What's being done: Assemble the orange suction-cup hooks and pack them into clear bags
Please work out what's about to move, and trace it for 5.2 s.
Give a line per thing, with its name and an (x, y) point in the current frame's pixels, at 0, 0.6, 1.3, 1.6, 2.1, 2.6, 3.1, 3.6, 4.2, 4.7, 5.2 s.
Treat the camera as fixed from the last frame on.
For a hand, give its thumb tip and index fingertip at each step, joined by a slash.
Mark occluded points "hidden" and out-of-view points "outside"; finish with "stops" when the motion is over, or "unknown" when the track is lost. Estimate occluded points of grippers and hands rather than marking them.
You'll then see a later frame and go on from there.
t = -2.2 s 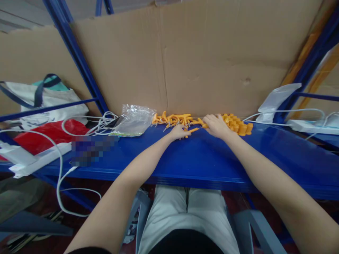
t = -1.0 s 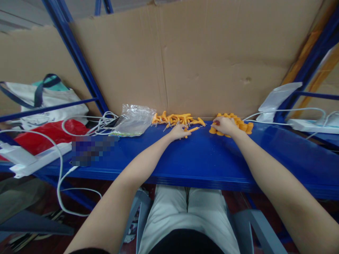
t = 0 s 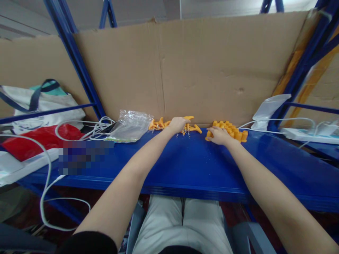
left hand: (184, 124)/(190, 122) (188, 126)/(190, 123) (180, 127)/(182, 124) (162, 133)/(159, 126) (134, 137)/(126, 131) (144, 130)/(136, 125) unknown

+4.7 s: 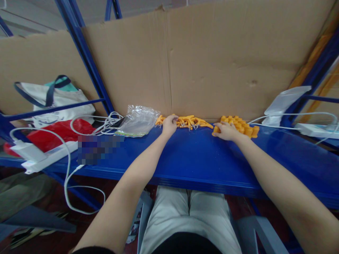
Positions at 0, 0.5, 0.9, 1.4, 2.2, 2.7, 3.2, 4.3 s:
orange T-handle with metal spiral: hidden hidden (172, 119) (165, 117) (179, 138) (179, 140) (179, 136) (184, 132)
orange bell-shaped cup: (216, 131) (216, 131) (216, 131) (216, 131) (216, 131) (216, 131) (213, 132) (201, 132)
left hand: (172, 120)/(179, 119) (171, 129)/(175, 128) (170, 123)/(173, 122) (165, 113)/(167, 114) (183, 125)/(182, 129) (183, 128)/(180, 131) (179, 136)/(177, 137) (186, 131)/(185, 132)
right hand: (213, 133)/(212, 125) (213, 133)/(212, 125) (212, 133)/(212, 125) (213, 133)/(212, 125) (213, 133)/(212, 124) (212, 133)/(212, 125) (213, 132)/(211, 123) (198, 135)/(199, 132)

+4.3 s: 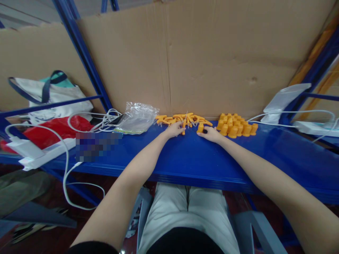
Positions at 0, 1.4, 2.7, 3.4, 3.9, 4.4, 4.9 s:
left hand: (185, 129)/(184, 130) (179, 131)/(180, 131) (179, 132)/(181, 132) (185, 132)/(186, 130) stops
right hand: (196, 132)/(198, 130) (207, 132)/(202, 126) (204, 132)/(204, 124) (201, 131)/(201, 120) (202, 130)/(200, 120) (200, 130)/(201, 125) (199, 126)/(201, 128)

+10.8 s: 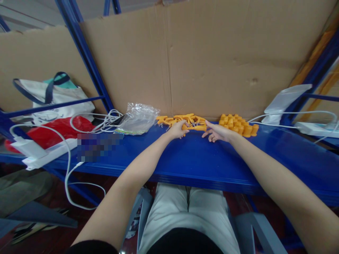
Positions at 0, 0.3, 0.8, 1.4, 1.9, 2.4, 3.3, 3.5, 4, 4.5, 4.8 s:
orange T-handle with metal spiral: (190, 128) (189, 128) (189, 129) (189, 129) (190, 130) (190, 129) (194, 126) (202, 122) (205, 125) stops
orange bell-shaped cup: (201, 128) (200, 129) (200, 129) (201, 129) (202, 131) (201, 132) (202, 129) (211, 124) (209, 131) stops
left hand: (188, 131)/(188, 127) (187, 132)/(187, 128) (188, 132)/(188, 128) (187, 132)/(188, 128) (187, 132)/(189, 129) (187, 131)/(190, 123) (182, 130)/(185, 119) (184, 132)/(186, 123) (185, 133)/(187, 125) (184, 131)/(184, 122) (183, 130)/(185, 123)
right hand: (203, 121)/(202, 129) (201, 128)/(202, 129) (201, 125)/(203, 131) (199, 130)/(198, 126) (201, 134)/(199, 130) (200, 135)/(199, 132) (201, 133)/(200, 128) (204, 127)/(205, 125) (205, 133)/(208, 134) (205, 131)/(207, 132) (209, 124)/(209, 124)

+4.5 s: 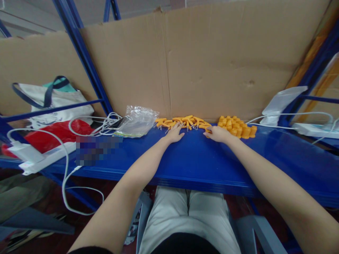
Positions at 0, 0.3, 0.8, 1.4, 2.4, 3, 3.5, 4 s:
orange T-handle with metal spiral: hidden hidden hidden hidden (186, 128) (188, 127) (193, 125) (186, 127)
left hand: (183, 133)/(183, 124) (182, 132)/(184, 125) (181, 132)/(184, 124) (178, 130)/(182, 130) (184, 130)/(185, 130) (185, 127)/(185, 128) (191, 125)/(194, 125) (183, 125)/(186, 122)
right hand: (204, 133)/(207, 134) (208, 126)/(208, 126) (218, 127)/(220, 127) (216, 133)/(214, 134) (214, 133)/(212, 133) (215, 134)/(212, 133) (210, 138)/(210, 134) (210, 135)/(211, 134)

